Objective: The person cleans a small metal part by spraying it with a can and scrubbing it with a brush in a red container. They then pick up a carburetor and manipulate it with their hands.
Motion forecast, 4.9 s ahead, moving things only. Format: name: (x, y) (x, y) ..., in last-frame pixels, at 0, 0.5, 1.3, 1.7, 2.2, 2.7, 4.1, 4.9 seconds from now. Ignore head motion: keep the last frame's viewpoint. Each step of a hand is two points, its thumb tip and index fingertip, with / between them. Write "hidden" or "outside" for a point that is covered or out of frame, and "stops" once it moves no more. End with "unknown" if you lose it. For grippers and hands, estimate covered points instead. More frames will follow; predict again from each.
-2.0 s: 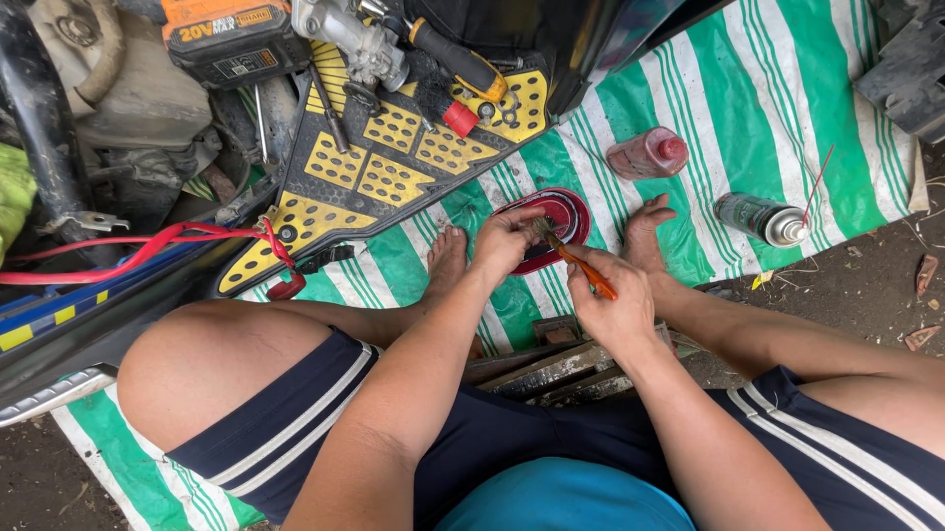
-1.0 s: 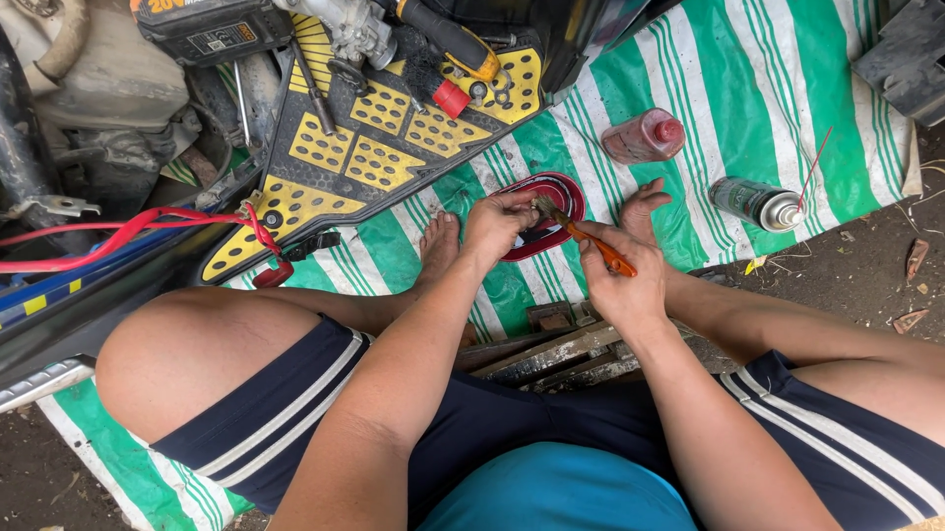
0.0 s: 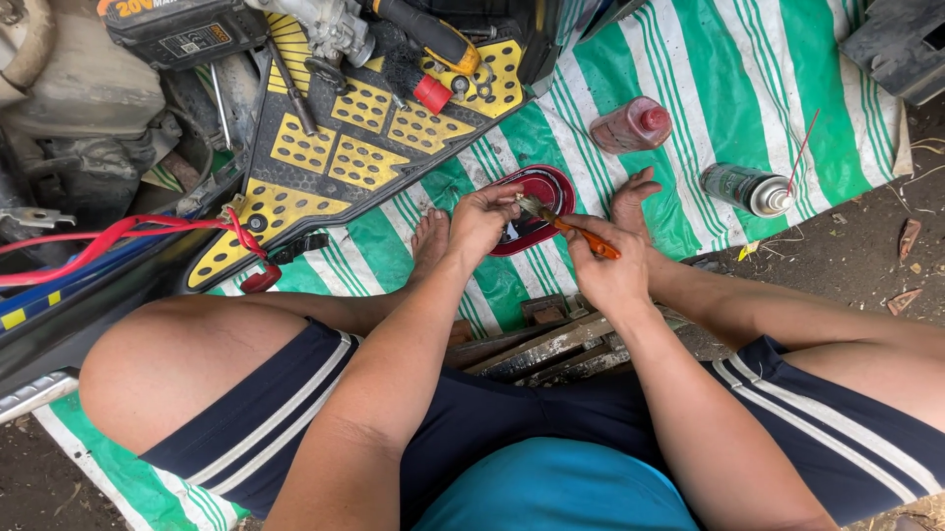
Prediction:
orange-handled brush: (569, 227) (568, 228) (596, 224) (598, 227) (595, 215) (593, 216) (594, 218) (603, 229)
small metal jet part: (518, 198) (517, 197) (517, 193) (515, 191) (547, 217) (547, 222) (548, 227) (554, 221)
left hand: (517, 210)/(521, 185) (514, 208)/(523, 184) (514, 201)/(522, 182) (514, 198)/(519, 179) (542, 226)/(546, 203) (549, 233)/(547, 208) (545, 239)/(559, 197) (557, 232)/(563, 215)
right hand: (570, 235)/(557, 224) (569, 234)/(556, 222) (594, 228)/(583, 218) (594, 232)/(583, 218) (564, 222)/(574, 207) (561, 226)/(578, 209) (561, 230)/(576, 211) (561, 225)/(570, 219)

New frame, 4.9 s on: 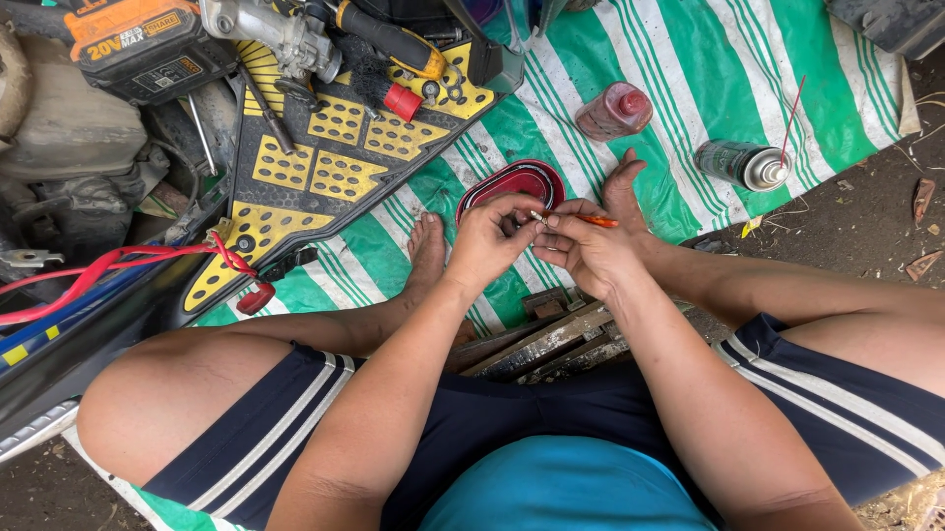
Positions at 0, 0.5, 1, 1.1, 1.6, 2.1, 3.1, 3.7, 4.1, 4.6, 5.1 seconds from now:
orange-handled brush: (588, 220) (565, 214) (567, 215) (567, 218) (550, 237) (551, 233) (555, 228) (547, 233) (551, 235) (546, 239) (552, 231)
small metal jet part: (537, 217) (519, 199) (512, 197) (503, 197) (503, 206) (503, 204) (505, 196) (502, 199) (502, 201) (500, 203) (509, 198)
left hand: (540, 228)/(545, 210) (527, 214)/(521, 188) (511, 212)/(515, 192) (501, 208)/(503, 201) (502, 206)/(508, 197) (504, 206)/(512, 200) (498, 197)/(511, 197) (496, 195)/(513, 194) (499, 199)/(509, 192) (498, 202)/(508, 192) (502, 208)/(516, 191)
right hand: (546, 220)/(555, 213) (555, 219)/(557, 204) (567, 218)/(557, 206) (564, 223)/(554, 212) (553, 242)/(538, 231) (553, 237)/(537, 226) (554, 231)/(539, 221) (549, 239)/(534, 228) (554, 241)/(535, 231) (548, 251)/(530, 241) (551, 241)/(532, 232)

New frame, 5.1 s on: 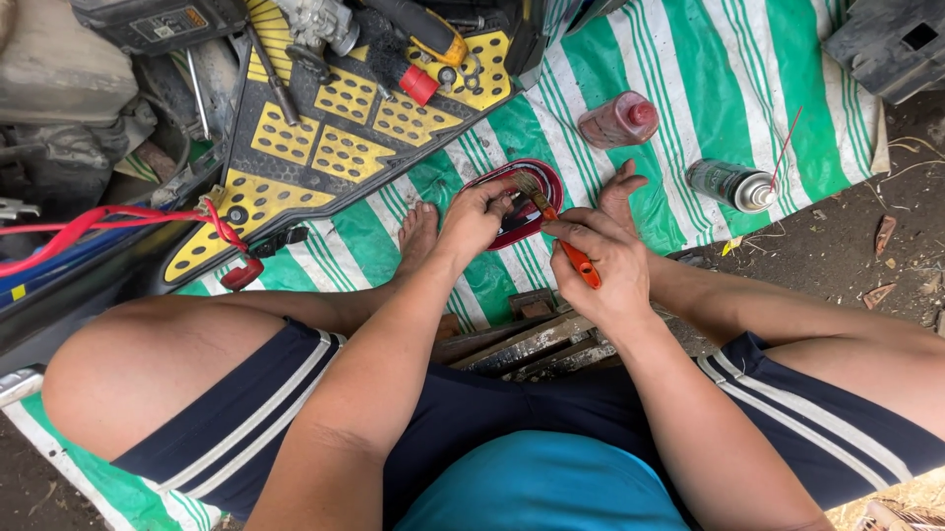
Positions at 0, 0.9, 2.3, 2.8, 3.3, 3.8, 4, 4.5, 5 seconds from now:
orange-handled brush: (560, 232) (547, 238) (567, 228) (561, 228) (557, 232) (551, 231) (564, 221) (544, 194) hidden
small metal jet part: (512, 196) (510, 194) (508, 195) (505, 195) (508, 189) (506, 191) (498, 190) (505, 193) (735, 129)
left hand: (504, 205)/(519, 189) (502, 197)/(522, 187) (501, 191)/(518, 189) (498, 192)/(518, 188) (504, 199)/(517, 181) (506, 205)/(511, 186) (492, 200)/(497, 185) (498, 196)/(502, 196) (725, 139)/(731, 127)
right hand: (558, 241)/(540, 231) (551, 253)/(533, 245) (566, 233)/(555, 223) (559, 230)/(549, 223) (553, 238)/(544, 232) (552, 236)/(540, 230) (563, 227)/(552, 217) (567, 191)/(568, 204) outside

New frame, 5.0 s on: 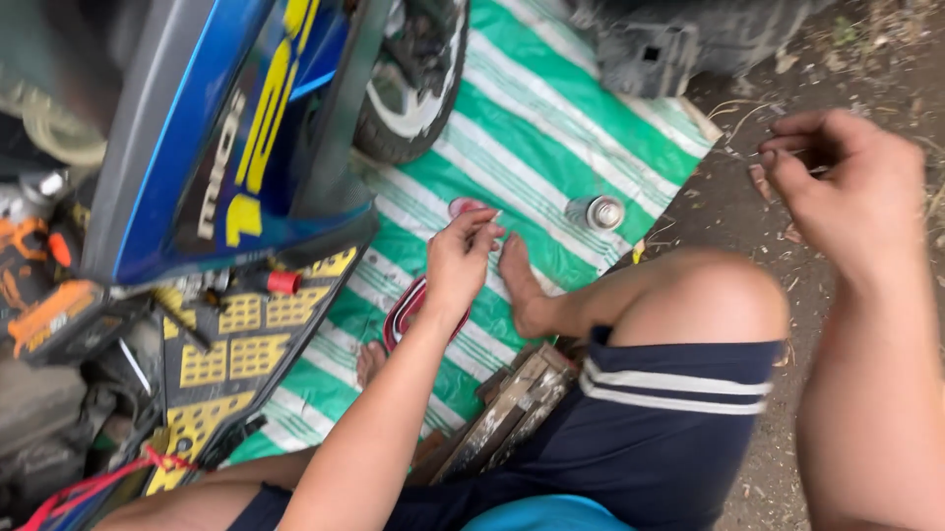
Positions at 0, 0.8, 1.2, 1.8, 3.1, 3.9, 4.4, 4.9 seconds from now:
small metal jet part: (498, 215) (706, 170) (869, 201) (867, 256) (850, 275) (841, 285) stops
spray can with red straw: (595, 214) (632, 220) (870, 406) (875, 427) (853, 421) (860, 430) stops
left hand: (493, 226)/(497, 214) (700, 183)/(711, 159) (846, 204)/(869, 188) (854, 252)/(877, 249) (829, 277)/(849, 274) (829, 280)/(840, 277) stops
right hand: (780, 157)/(774, 134) (635, 228)/(675, 211) (920, 400)/outside (882, 411)/outside (870, 410)/outside (881, 418)/outside stops

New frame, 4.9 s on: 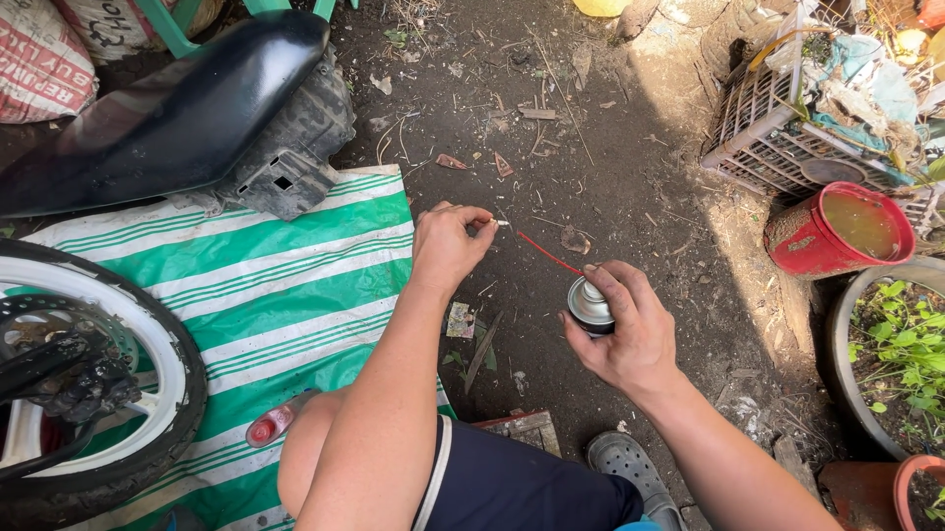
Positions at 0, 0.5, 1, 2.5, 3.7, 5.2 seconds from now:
small metal jet part: (501, 223) (505, 224) (505, 223) (499, 225) (349, 216) (219, 499)
spray can with red straw: (592, 305) (594, 305) (594, 307) (593, 307) (466, 285) (321, 239)
left hand: (491, 226)/(490, 220) (494, 225)/(492, 224) (496, 227)/(494, 227) (491, 228)/(486, 229) (346, 220)/(344, 220) (223, 511)/(217, 512)
right hand: (566, 312)/(587, 273) (568, 311)/(589, 273) (570, 313)/(593, 275) (567, 313)/(591, 275) (455, 293)/(469, 236) (328, 240)/(324, 206)

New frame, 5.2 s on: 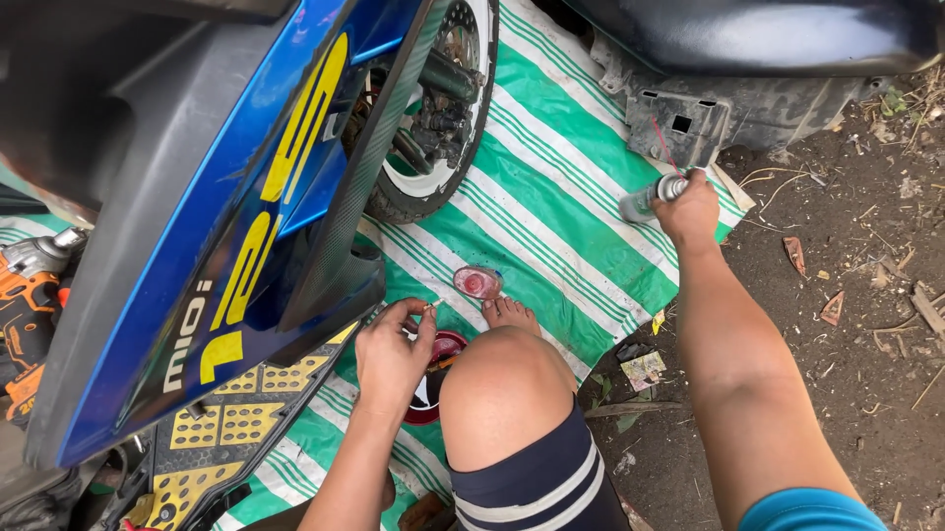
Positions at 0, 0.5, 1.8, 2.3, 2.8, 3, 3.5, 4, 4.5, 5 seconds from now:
small metal jet part: (436, 304) (437, 308) hidden (179, 398) (175, 374) (181, 393) (210, 368) (269, 374) (276, 401) (287, 420)
spray can with red straw: (654, 198) (672, 209) (669, 220) stops
silver carburetor: hidden hidden (166, 334) (166, 334) (166, 334) (166, 334) (166, 334) (166, 334) (166, 334) (182, 299)
left hand: (430, 314)/(426, 309) (431, 320)/(428, 316) (221, 434)/(234, 423) (163, 416)/(188, 412) (169, 390)/(201, 387) (174, 408)/(205, 404) (207, 378)/(233, 372) (270, 379)/(292, 380) (188, 373)/(194, 341) (218, 311)/(244, 307)
right hand: (655, 203)/(687, 177) (672, 216)/(711, 194) (312, 476)/(318, 451) (346, 464)/(356, 435) (292, 450)/(300, 415) (304, 448)/(314, 412) (262, 400)/(256, 384) (269, 391)/(269, 372) (284, 410)/(281, 395) (294, 429)/(286, 424)

